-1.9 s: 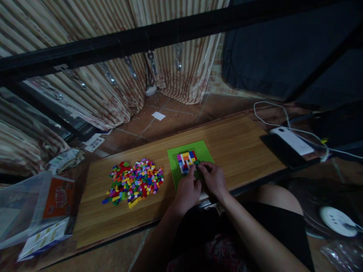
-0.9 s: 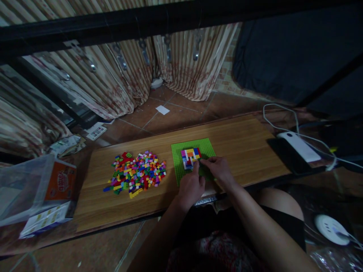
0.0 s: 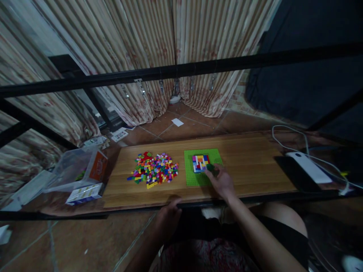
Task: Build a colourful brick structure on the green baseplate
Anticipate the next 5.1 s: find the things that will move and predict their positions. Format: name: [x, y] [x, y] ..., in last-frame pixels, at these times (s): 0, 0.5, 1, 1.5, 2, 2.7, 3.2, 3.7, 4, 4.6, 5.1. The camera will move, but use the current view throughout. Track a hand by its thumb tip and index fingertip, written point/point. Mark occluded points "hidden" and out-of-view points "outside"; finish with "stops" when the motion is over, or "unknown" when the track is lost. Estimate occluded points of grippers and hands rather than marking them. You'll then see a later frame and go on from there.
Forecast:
orange-red brick: hidden hidden hidden hidden hidden [143, 168] [204, 177] [210, 167] [207, 166] stops
left hand: [179, 210]/[182, 200] [161, 202]/[164, 194] [133, 184]/[126, 177] [139, 177]/[135, 170] [137, 179]/[134, 171] [134, 178]/[134, 172] [135, 176]/[134, 172] stops
right hand: [207, 170]/[214, 165] [208, 177]/[216, 167] [174, 179]/[178, 166] [159, 172]/[164, 161] [148, 170]/[147, 163] [143, 170]/[141, 170] [203, 179]/[204, 177] [212, 169]/[209, 167] [211, 169]/[208, 166] [208, 168]/[208, 167] [210, 164]/[214, 161]

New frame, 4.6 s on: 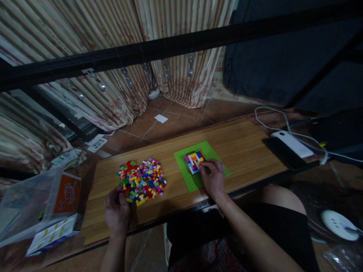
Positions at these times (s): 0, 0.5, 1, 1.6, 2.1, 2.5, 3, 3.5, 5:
small white brick: hidden hidden hidden hidden hidden hidden [164, 182] [167, 185] [199, 159]
right hand: [202, 166]/[201, 165] [203, 162]/[207, 157] [200, 161]/[203, 159] [214, 163]/[213, 165] [173, 198]/[170, 197] [168, 185]/[164, 185] [167, 184]/[164, 185] [169, 186]/[167, 187] [197, 160]/[200, 156]

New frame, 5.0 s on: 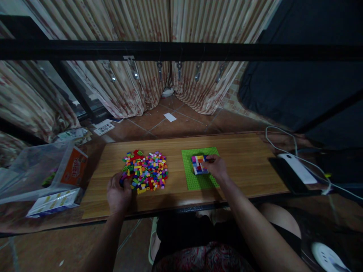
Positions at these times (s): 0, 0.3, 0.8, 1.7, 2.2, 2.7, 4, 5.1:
small pale brick: hidden hidden hidden hidden hidden [160, 187] [199, 184] [201, 161]
left hand: [127, 179]/[125, 174] [126, 179]/[125, 174] [126, 180]/[125, 174] [127, 181]/[126, 174] [125, 180]/[125, 174] [124, 179]/[125, 175] [160, 188]/[160, 189] [160, 188]/[158, 187]
right hand: [203, 163]/[205, 160] [202, 163]/[206, 160] [207, 171]/[208, 169] [165, 186]/[159, 188] [159, 186]/[158, 185] [161, 187]/[158, 189] [201, 186]/[197, 185] [205, 163]/[201, 165]

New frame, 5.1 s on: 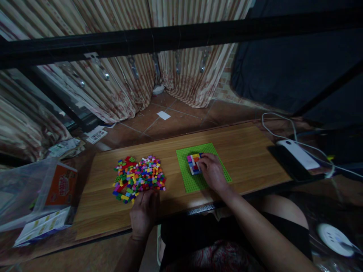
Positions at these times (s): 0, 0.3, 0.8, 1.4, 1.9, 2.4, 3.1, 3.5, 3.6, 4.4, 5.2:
small red brick: hidden hidden hidden hidden [164, 191] [175, 197] hidden hidden hidden hidden hidden
left hand: [156, 195]/[154, 194] [156, 195]/[155, 193] [156, 196]/[155, 193] [156, 196]/[155, 193] [162, 196]/[162, 192] [176, 200]/[172, 196] [189, 205]/[184, 195] [163, 205]/[165, 204] [158, 204]/[161, 203] [152, 198]/[154, 196] [159, 190]/[159, 188]
right hand: [201, 163]/[197, 165] [202, 162]/[201, 158] [200, 161]/[201, 158] [200, 159]/[203, 158] [200, 180]/[199, 179] [180, 201]/[174, 197] [189, 205]/[184, 206] [176, 201]/[172, 198] [174, 198]/[170, 196] [166, 185]/[165, 186] [166, 185]/[163, 186]

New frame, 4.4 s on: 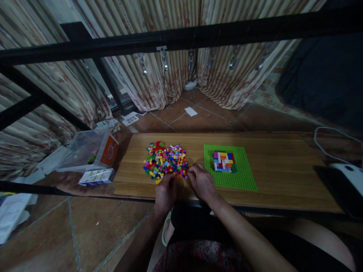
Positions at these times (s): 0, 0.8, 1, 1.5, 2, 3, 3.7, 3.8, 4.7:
small pink brick: hidden [184, 172] [184, 171] [188, 178] [192, 183] [223, 158] [222, 157] stops
left hand: [175, 180]/[176, 179] [181, 176]/[181, 174] [181, 176]/[180, 173] [186, 177]/[186, 183] [183, 176]/[185, 179] [179, 178]/[178, 174] stops
right hand: [189, 172]/[187, 173] [188, 173]/[185, 173] [191, 175]/[185, 169] [187, 180]/[187, 181] [193, 180]/[192, 181] [226, 160]/[224, 159] [224, 159]/[223, 158] [225, 159]/[222, 158] [224, 158]/[220, 162]

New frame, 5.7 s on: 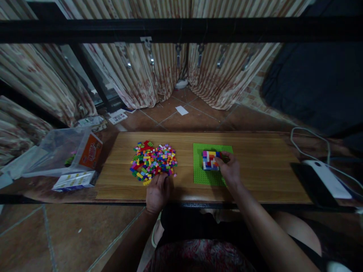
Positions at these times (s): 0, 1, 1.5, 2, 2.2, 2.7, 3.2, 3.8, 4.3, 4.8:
small orange brick: hidden hidden hidden hidden [163, 166] [214, 169] [211, 163] [212, 163] [213, 162] hidden
left hand: [167, 180]/[169, 177] [168, 181]/[170, 179] [170, 187]/[172, 185] [170, 187]/[172, 188] [170, 187]/[171, 187] [169, 185]/[171, 184] stops
right hand: [217, 157]/[219, 152] [211, 160]/[219, 156] [166, 170]/[161, 173] [161, 170]/[160, 172] [164, 169]/[162, 169] [216, 173]/[214, 170] [213, 165]/[211, 165] [214, 165]/[212, 163] [214, 163]/[214, 163] unknown

